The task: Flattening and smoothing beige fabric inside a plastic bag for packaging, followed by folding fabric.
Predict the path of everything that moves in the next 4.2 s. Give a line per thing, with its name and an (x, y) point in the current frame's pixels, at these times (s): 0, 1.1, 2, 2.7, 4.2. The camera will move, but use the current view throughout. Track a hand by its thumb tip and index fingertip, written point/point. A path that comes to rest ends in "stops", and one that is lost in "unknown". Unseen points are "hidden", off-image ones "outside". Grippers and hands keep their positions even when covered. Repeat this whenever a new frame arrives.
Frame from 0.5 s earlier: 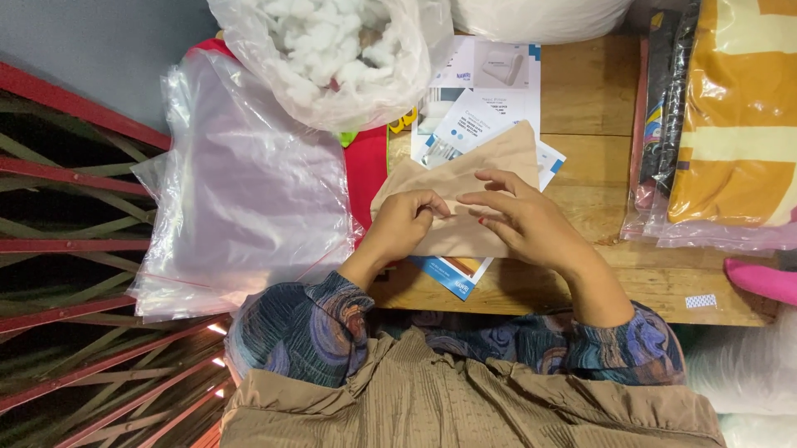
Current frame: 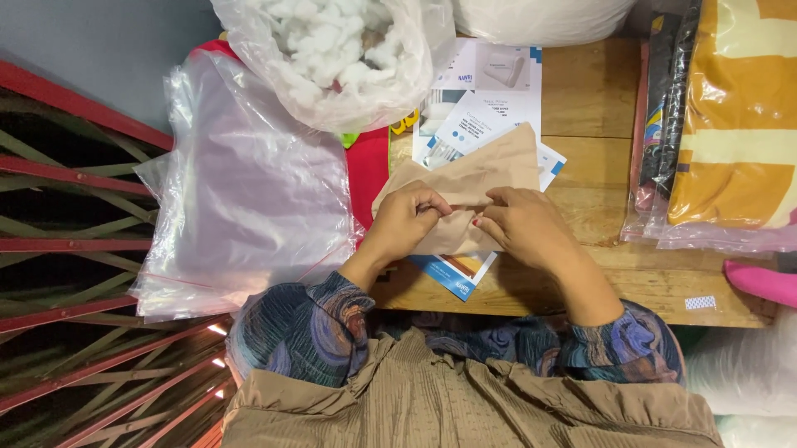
beige fabric cover: (463, 195) (464, 197) (457, 221) (471, 168) (467, 264)
left hand: (434, 216)/(447, 214) (413, 208)/(423, 201) (411, 222)/(419, 196) (408, 183)/(433, 160) (414, 317)/(416, 309)
right hand: (478, 223)/(488, 226) (499, 219)/(508, 234) (511, 222)/(494, 192) (550, 180)/(538, 155) (552, 317)/(569, 318)

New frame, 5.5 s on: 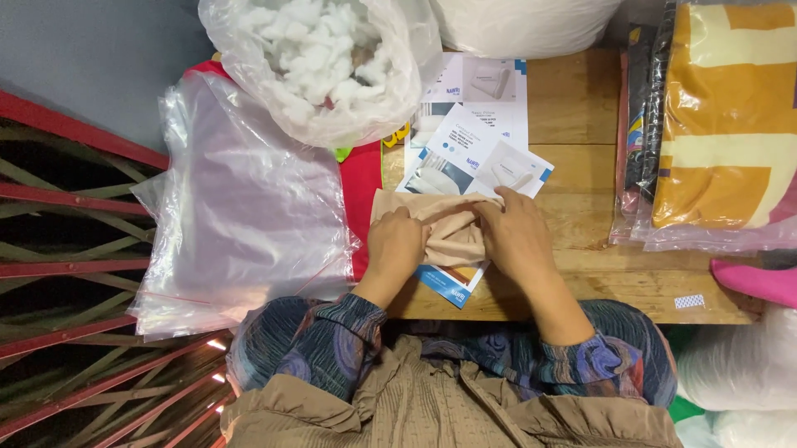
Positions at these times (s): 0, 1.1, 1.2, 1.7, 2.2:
clump of white fiber stuffing: hidden hidden hidden (312, 40) (335, 42)
left hand: (427, 229)/(412, 232) (390, 182)/(384, 166) (366, 143)/(350, 117) (313, 78)/(315, 73) (302, 60)/(297, 16)
right hand: (485, 221)/(477, 210) (433, 201)/(428, 181) (395, 168)/(389, 141) (321, 74)/(316, 57) (349, 37)/(337, 4)

